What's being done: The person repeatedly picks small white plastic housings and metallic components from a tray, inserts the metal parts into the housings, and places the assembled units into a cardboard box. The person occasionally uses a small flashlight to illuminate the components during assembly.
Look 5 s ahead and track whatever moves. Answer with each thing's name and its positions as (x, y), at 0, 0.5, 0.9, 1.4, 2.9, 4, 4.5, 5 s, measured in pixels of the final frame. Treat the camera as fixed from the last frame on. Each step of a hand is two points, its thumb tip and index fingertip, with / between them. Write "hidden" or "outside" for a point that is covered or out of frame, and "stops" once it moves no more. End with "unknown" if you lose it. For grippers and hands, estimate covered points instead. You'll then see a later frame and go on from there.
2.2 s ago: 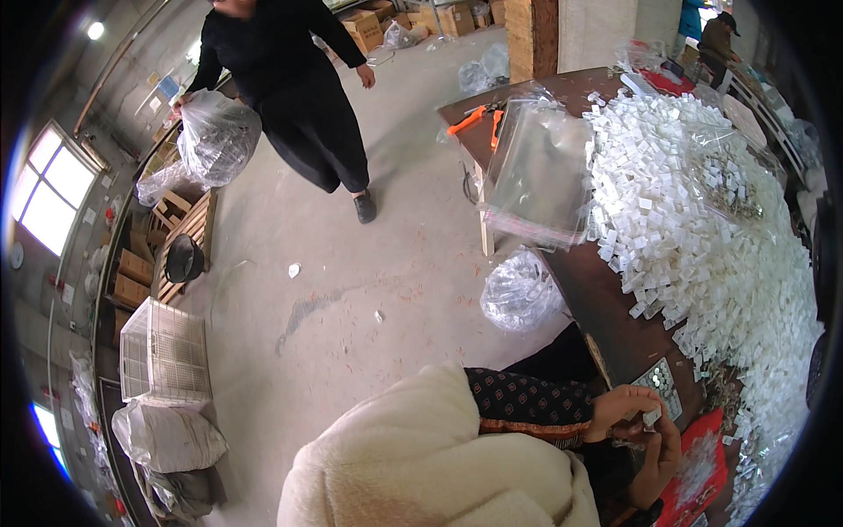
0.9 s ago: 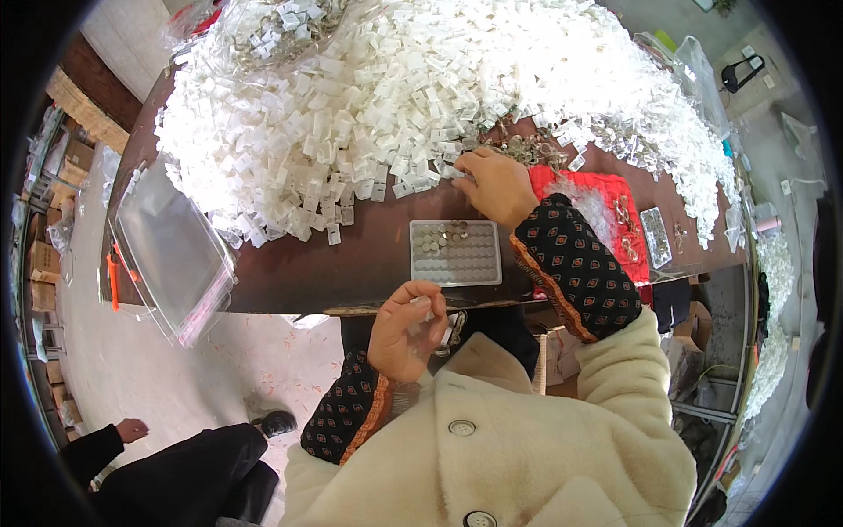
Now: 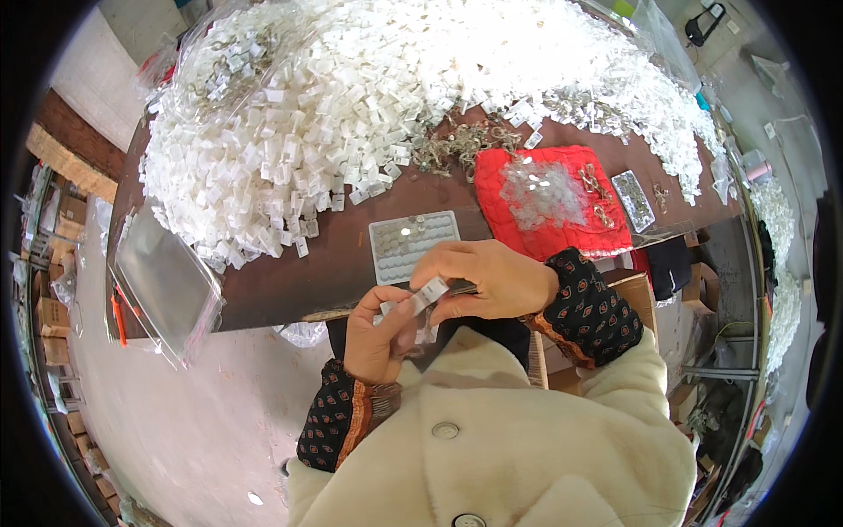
white plastic battery housing: (429, 292) (422, 290) (405, 280) (403, 278) (352, 268) (392, 293) (396, 299) (388, 298)
bunch of assembled wire lights: (419, 335) (393, 316) (408, 311) (407, 312) hidden (379, 322) stops
left hand: (409, 301)/(407, 296) (418, 309)/(417, 296) (401, 299)/(402, 285) (397, 296)/(400, 283) (366, 281)/(365, 264) (407, 312)/(399, 293) (415, 314)/(397, 296) (407, 315)/(383, 303)
right hand: (435, 316)/(427, 287) (466, 196)/(462, 191) (501, 112)/(500, 110) (504, 105)/(510, 108) (409, 286)/(408, 280) (449, 303)/(441, 290) (443, 299)/(439, 290) (430, 308)/(422, 288)

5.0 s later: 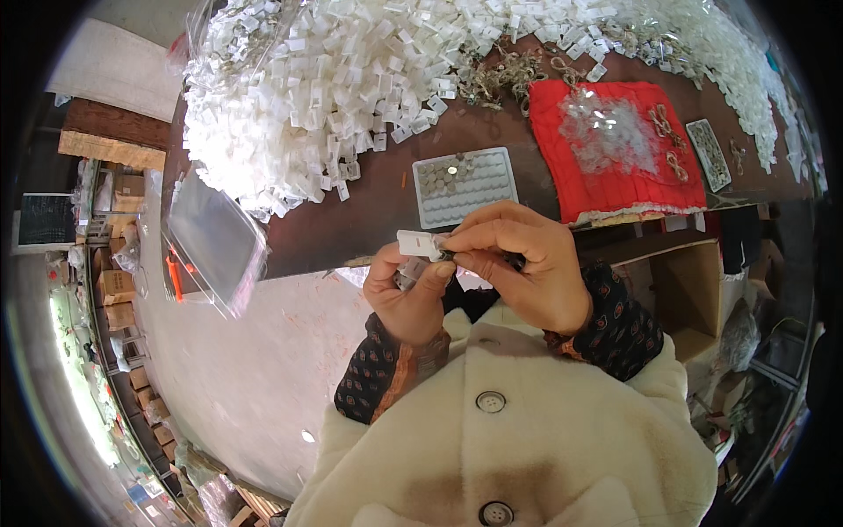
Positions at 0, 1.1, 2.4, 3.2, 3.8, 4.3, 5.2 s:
white plastic battery housing: (423, 245) (399, 227) (400, 230) (387, 237) (391, 239) (385, 237) (416, 221)
coiled LED wire: (450, 256) (475, 277) (481, 269) (470, 266) (471, 262) (426, 271) (453, 263)
bunch of assembled wire lights: (408, 274) (394, 270) (389, 269) (382, 276) (384, 276) (376, 267) hidden
left hand: (443, 265)/(418, 250) (411, 258)/(396, 245) (408, 251)/(393, 244) (402, 252)/(385, 251) (398, 262)/(381, 254) (381, 258)/(375, 248) (411, 237)/(415, 234)
right hand: (466, 259)/(455, 237) (443, 255)/(426, 243) (439, 260)/(431, 229) (436, 263)/(427, 228) (434, 252)/(440, 231) (464, 234)/(460, 210) (470, 173)/(462, 164)

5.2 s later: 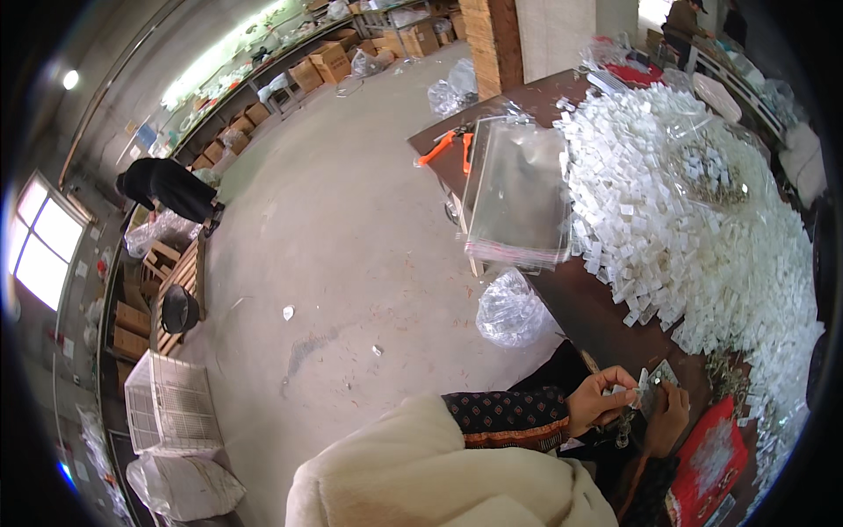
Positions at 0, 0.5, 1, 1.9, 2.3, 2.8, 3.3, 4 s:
white plastic battery housing: (641, 389) (644, 387) (641, 390) (643, 386) (643, 383) (636, 382) (628, 377) (631, 384)
coiled LED wire: (624, 428) hidden hidden (623, 442) (625, 436) (611, 436) (616, 421) (607, 440)
bunch of assembled wire lights: hidden hidden hidden (617, 394) (614, 390) (611, 389) (602, 382) (602, 392)
left hand: (631, 391)/(630, 391) (633, 391)/(631, 390) (630, 395)/(630, 392) (627, 400)/(634, 386) (627, 396)/(630, 385) (621, 393)/(626, 384) (612, 386)/(617, 378) (612, 395)/(617, 387)
right hand: (664, 393)/(667, 385) (672, 391)/(675, 385) (667, 384)/(669, 380) (645, 411)/(657, 401) (641, 414)/(657, 398) (642, 407)/(651, 397) (647, 389)/(652, 376) (635, 410)/(640, 403)

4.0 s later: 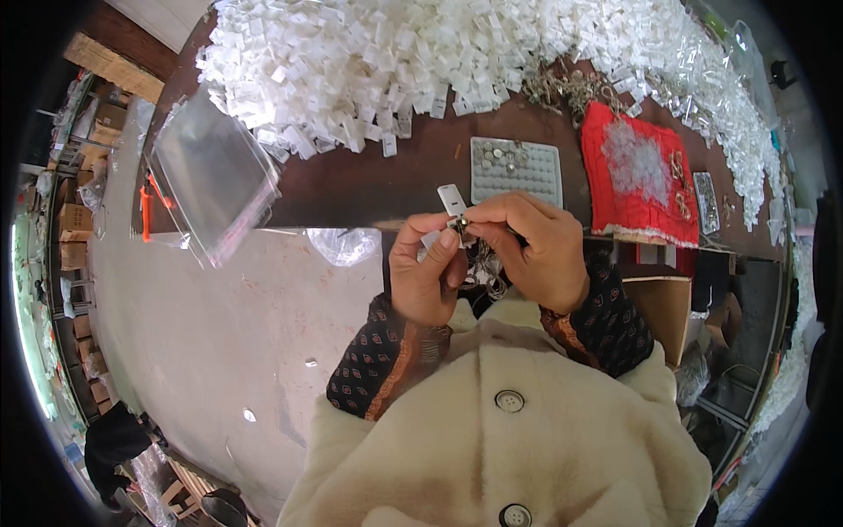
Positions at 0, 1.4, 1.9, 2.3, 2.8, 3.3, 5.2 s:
white plastic battery housing: (453, 206) (485, 243) (482, 239) (483, 230) (529, 230) (517, 209) (481, 243)
coiled LED wire: (493, 277) (500, 307) (504, 303) (501, 284) (536, 267) hidden hidden
bunch of assembled wire lights: (431, 245) hidden hidden hidden hidden hidden (493, 286)
left hand: (444, 237)/(441, 223) (452, 234)/(471, 227) (455, 232)/(479, 223) (462, 229)/(476, 219) (514, 213)/(513, 207) (518, 214)/(512, 209) (468, 220)/(481, 209)
right hand: (485, 226)/(480, 216) (504, 258)/(500, 239) (499, 251)/(500, 240) (594, 218)/(595, 203) (618, 198)/(616, 188) (545, 207)/(535, 200) (560, 112)/(564, 101)

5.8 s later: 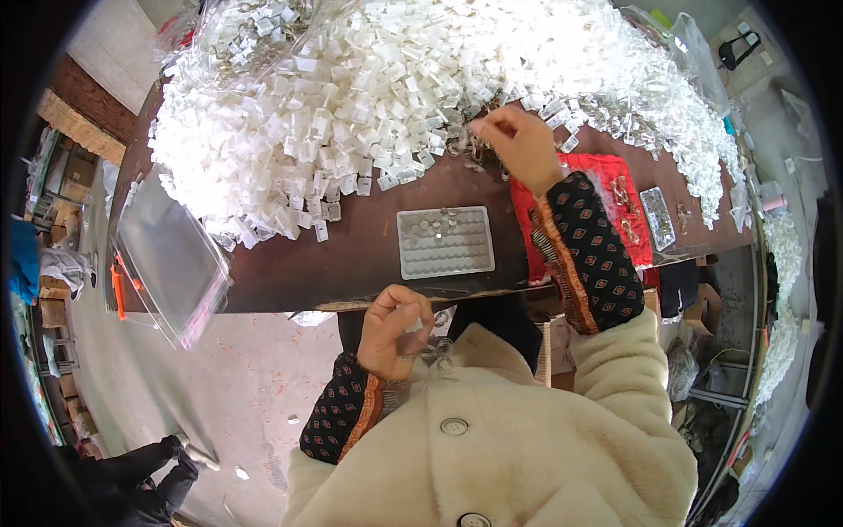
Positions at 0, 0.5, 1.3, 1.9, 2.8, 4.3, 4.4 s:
white plastic battery housing: (412, 323) (408, 328) (375, 336) (374, 317) hidden hidden hidden
bunch of assembled wire lights: (436, 350) (436, 355) (423, 365) (414, 354) hidden hidden hidden
coiled LED wire: (474, 140) (492, 178) (442, 318) (427, 310) (434, 315) (439, 280) (437, 279)
left hand: (412, 307)/(408, 306) (411, 307)/(401, 306) (411, 322)/(407, 313) (409, 305)/(407, 287) (292, 217)/(282, 215) (310, 211)/(304, 223) (308, 211)/(302, 222)
right hand: (477, 127)/(486, 127) (501, 142)/(490, 153) (426, 334)/(432, 307) (448, 314)/(437, 307) (451, 317)/(451, 309) (448, 282)/(441, 275) (447, 282)/(440, 275)

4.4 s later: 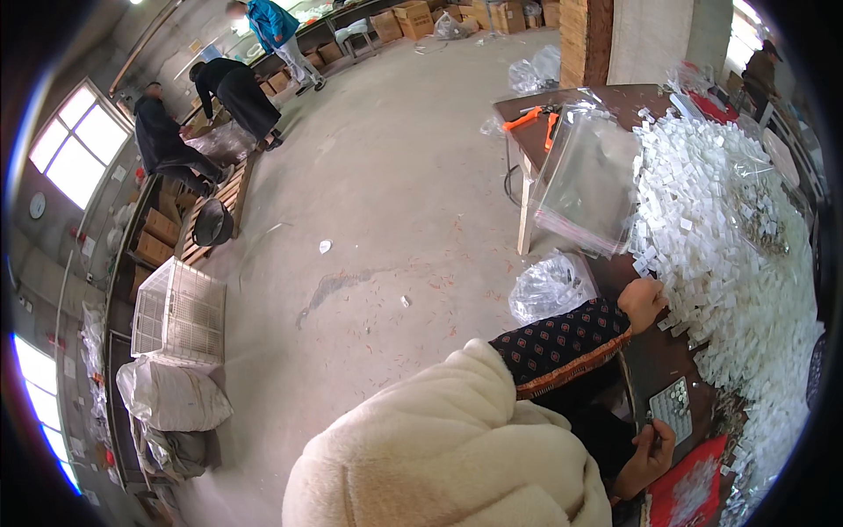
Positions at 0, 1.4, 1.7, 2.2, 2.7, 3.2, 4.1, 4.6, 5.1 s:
coiled LED wire: (649, 422) (671, 437) (671, 436) (669, 434) (669, 428) (668, 440) (663, 461) (669, 454) (664, 439)
white plastic battery housing: hidden (669, 404) (667, 398) (656, 391) (680, 388) (661, 361) (681, 413) (674, 410) (674, 394)
left hand: (662, 303)/(653, 301) (661, 415)/(672, 409) (654, 403)/(663, 389) (647, 407)/(661, 386) (659, 405)/(666, 387) (646, 382)/(650, 373) (664, 422)/(671, 411) (659, 427)/(668, 406) (662, 397)/(664, 394)
right hand: (648, 429)/(653, 422) (673, 438)/(673, 430) (660, 426)/(669, 422) (663, 414)/(673, 409) (660, 414)/(668, 404) (649, 413)/(662, 405) (660, 446)/(677, 439) (665, 440)/(678, 441) (658, 423)/(670, 425)

